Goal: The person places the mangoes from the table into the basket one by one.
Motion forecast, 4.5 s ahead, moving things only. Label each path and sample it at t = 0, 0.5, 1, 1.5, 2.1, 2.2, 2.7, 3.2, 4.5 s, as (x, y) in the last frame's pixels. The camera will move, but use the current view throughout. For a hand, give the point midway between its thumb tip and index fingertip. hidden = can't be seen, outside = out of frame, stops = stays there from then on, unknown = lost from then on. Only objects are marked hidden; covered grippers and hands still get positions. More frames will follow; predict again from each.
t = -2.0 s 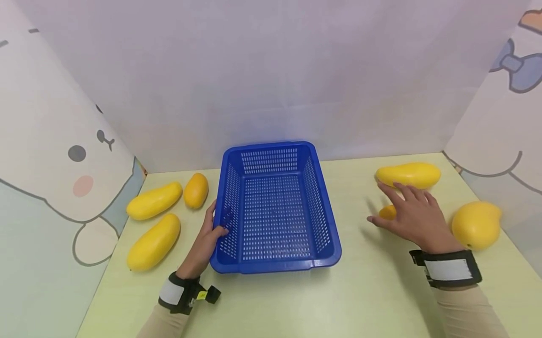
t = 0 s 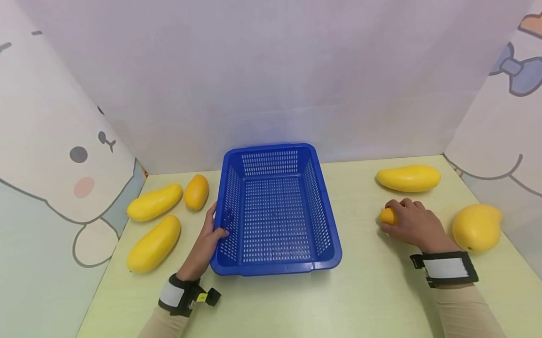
small orange-yellow mango: (402, 220) (402, 219) (401, 217) (401, 212) (396, 209) (395, 209) (392, 209) (386, 211) (365, 224)
right hand: (386, 217) (386, 217) (386, 213) (383, 207) (378, 206) (377, 205) (374, 206) (368, 207) (347, 222)

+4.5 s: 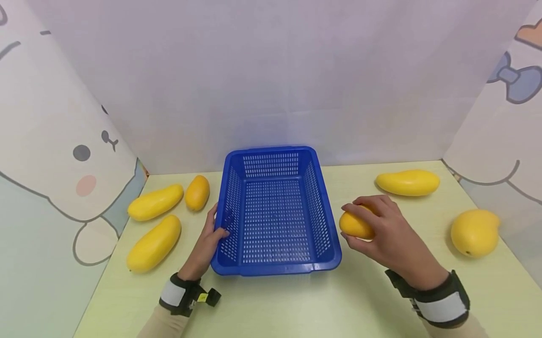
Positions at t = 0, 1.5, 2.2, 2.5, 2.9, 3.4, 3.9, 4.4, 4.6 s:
small orange-yellow mango: (366, 225) (334, 239) (309, 225) (296, 215) (283, 200) (269, 188) (261, 180) (258, 175) (259, 173)
right hand: (347, 224) (318, 239) (295, 227) (282, 219) (269, 203) (255, 190) (249, 182) (246, 175) (247, 173)

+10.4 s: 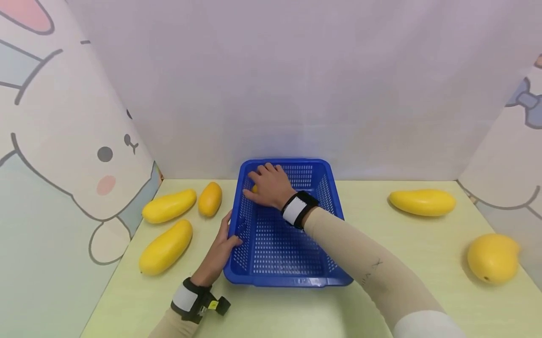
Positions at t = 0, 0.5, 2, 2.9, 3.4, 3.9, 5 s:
right hand: (251, 183) (250, 180) (281, 179) (304, 181) (315, 186) (329, 191) (342, 199)

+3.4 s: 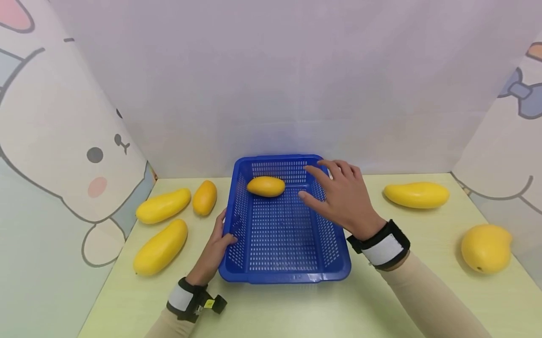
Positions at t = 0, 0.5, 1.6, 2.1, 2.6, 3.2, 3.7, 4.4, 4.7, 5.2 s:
right hand: (308, 182) (322, 187) (336, 195) (338, 198) (340, 200) (356, 193) (390, 183) (457, 184) (472, 192) (482, 197)

